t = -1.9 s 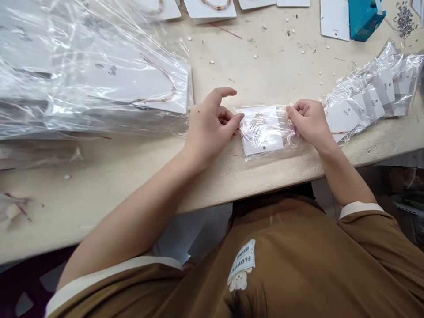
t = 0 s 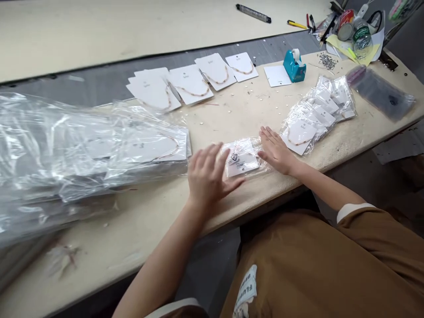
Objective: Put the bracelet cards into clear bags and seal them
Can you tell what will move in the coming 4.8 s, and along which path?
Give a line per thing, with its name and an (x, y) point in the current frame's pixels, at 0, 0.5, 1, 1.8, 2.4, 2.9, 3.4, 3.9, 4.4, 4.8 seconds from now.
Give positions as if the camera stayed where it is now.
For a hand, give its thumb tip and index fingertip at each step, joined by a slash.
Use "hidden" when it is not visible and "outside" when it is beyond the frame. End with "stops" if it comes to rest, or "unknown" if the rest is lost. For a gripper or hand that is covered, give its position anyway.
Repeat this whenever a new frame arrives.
bracelet card in clear bag: (244, 158) (265, 171) (289, 109) stops
clear self-seal bag: hidden hidden hidden (340, 93) (241, 134) (208, 138) (228, 134) stops
white bracelet card: (242, 66) (242, 66) (242, 66) (242, 66) (242, 66) (240, 67) (252, 110) (270, 171) (270, 172) (266, 171)
left hand: (244, 174)/(235, 152) (242, 174)/(252, 177) (243, 157)/(250, 155) (249, 159)/(248, 149) (190, 142)/(193, 143) (230, 162)/(241, 158) (246, 166)/(247, 165) (244, 162)/(246, 157) (243, 159)/(244, 158) (237, 155)/(242, 155)
right hand: (254, 155)/(255, 133) (265, 172)/(259, 167) (360, 92)/(366, 84) (344, 90)/(336, 91) (239, 104)/(242, 111) (250, 80)/(233, 52) unknown

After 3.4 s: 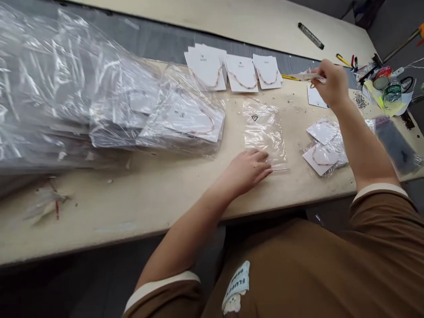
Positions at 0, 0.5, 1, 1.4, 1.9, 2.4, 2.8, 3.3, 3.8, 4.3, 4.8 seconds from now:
clear self-seal bag: (264, 134) (261, 133) (260, 134) (261, 135) (254, 132) (254, 127) (254, 127) (262, 143) (286, 125) (301, 89) (291, 115)
white bracelet card: (286, 120) (288, 181) (288, 182) (286, 181) (280, 159) (274, 149) (278, 145) (278, 143) (287, 117) (312, 76) (293, 112)
left hand: (270, 169)/(269, 169) (268, 164)/(270, 160) (268, 162)/(268, 161) (265, 156)/(266, 157) (267, 162)/(272, 158) (264, 154)/(278, 145) (263, 149)/(273, 144) (263, 149)/(272, 142) (267, 96)/(276, 93) (298, 36)/(290, 42) (300, 82)/(290, 87)

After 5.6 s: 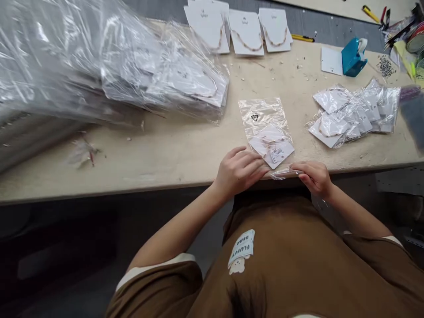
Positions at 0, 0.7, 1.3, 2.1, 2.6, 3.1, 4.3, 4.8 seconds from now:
clear self-seal bag: (267, 137) (270, 136) (271, 138) (312, 43) (278, 115) (271, 111) (272, 114) (272, 137)
white bracelet card: (272, 147) (273, 150) (270, 148) (297, 95) (268, 92) (266, 94) (268, 98) (266, 124)
left hand: (271, 170)/(266, 166) (268, 156)/(264, 155) (274, 185)/(269, 167) outside (268, 153)/(273, 143) (278, 142)/(291, 130) (271, 172)/(275, 155) (270, 190)/(280, 184)
right hand: (297, 177)/(287, 171) (292, 153)/(290, 157) (290, 180)/(288, 165) outside (314, 137)/(307, 131) (278, 151)/(278, 153) unknown

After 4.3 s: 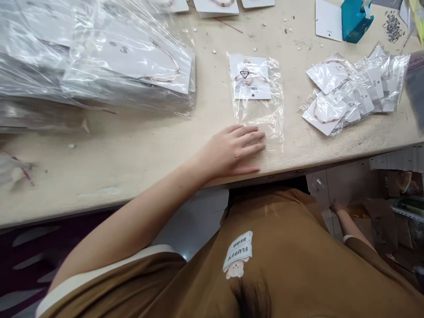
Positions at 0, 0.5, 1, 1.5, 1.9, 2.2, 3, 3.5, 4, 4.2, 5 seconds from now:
bracelet card in clear bag: (327, 75) (327, 75) (327, 75) (327, 75) (327, 75) (327, 75) (327, 75) (327, 75) (327, 75) (335, 66) hidden
clear self-seal bag: (257, 99) (259, 128) (257, 120) (257, 117) (255, 117) (256, 118) (255, 118) (257, 114) (307, 95) (310, 88) hidden
white bracelet card: (250, 78) (251, 112) (250, 115) (252, 117) (251, 117) (251, 117) (252, 117) (256, 114) (307, 95) (310, 88) hidden
pile of bagged bracelet cards: (356, 91) (356, 91) (356, 91) (356, 91) (356, 91) (356, 91) (356, 91) (356, 91) (365, 87) (365, 86) (383, 76)
left hand: (261, 169)/(266, 148) (262, 189)/(272, 182) (249, 149)/(249, 145) (238, 97)/(230, 78) (238, 97)/(232, 79) (230, 88)/(226, 80) (259, 130)/(252, 87) (256, 135)/(265, 137) (271, 137)/(276, 134) (270, 137)/(275, 134) (260, 130)/(267, 129)

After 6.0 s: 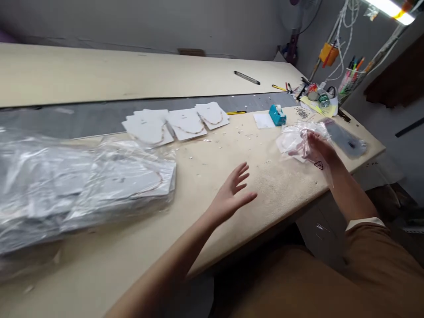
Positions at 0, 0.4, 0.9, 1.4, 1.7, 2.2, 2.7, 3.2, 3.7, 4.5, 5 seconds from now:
clear self-seal bag: (308, 150) (238, 163) (244, 187) (226, 168) (229, 169) (224, 167) (224, 168) (214, 168) (211, 168) (219, 170) (223, 160)
white bracelet card: (213, 115) (213, 115) (213, 115) (215, 116) (222, 118) (259, 203) (254, 207) (244, 187) (238, 182) (224, 173) (214, 179)
left hand: (253, 189)/(249, 165) (212, 157)/(211, 160) (253, 218)/(253, 219) (233, 197)/(237, 191) (240, 201)/(241, 193) (237, 192)/(240, 193) (232, 187)/(237, 187) (238, 191)/(242, 186) (231, 185)/(242, 174) (219, 179)/(221, 169) (192, 151)/(201, 149)
right hand: (309, 133)/(305, 142) (260, 146)/(258, 147) (225, 125)/(218, 103) (220, 121)/(215, 108) (234, 119)/(237, 119) (271, 209)/(263, 206) (268, 210)/(257, 208) (255, 190)/(244, 188) (250, 182)/(239, 179) (246, 166)/(248, 167) (240, 139)/(243, 134)

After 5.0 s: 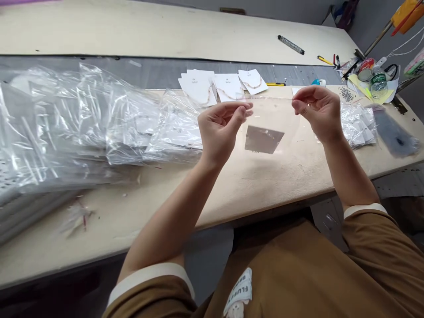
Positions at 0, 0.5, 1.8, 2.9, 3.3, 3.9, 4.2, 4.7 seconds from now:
clear self-seal bag: (268, 125) (294, 103) (269, 145) stops
white bracelet card: (263, 140) (299, 100) (264, 133) stops
left hand: (245, 109)/(250, 109) (269, 114)/(269, 116) (282, 187)/(289, 169) (282, 179)/(292, 170) (280, 180)/(292, 169) (280, 179)/(291, 168) (280, 178)/(292, 168) (281, 185)/(285, 179)
right hand: (291, 105)/(291, 102) (313, 101)/(313, 101) (286, 174)/(284, 176) (283, 182)/(282, 178) (282, 182)/(285, 185) (281, 183)/(281, 181) (283, 183)/(281, 183) (289, 185)/(284, 179)

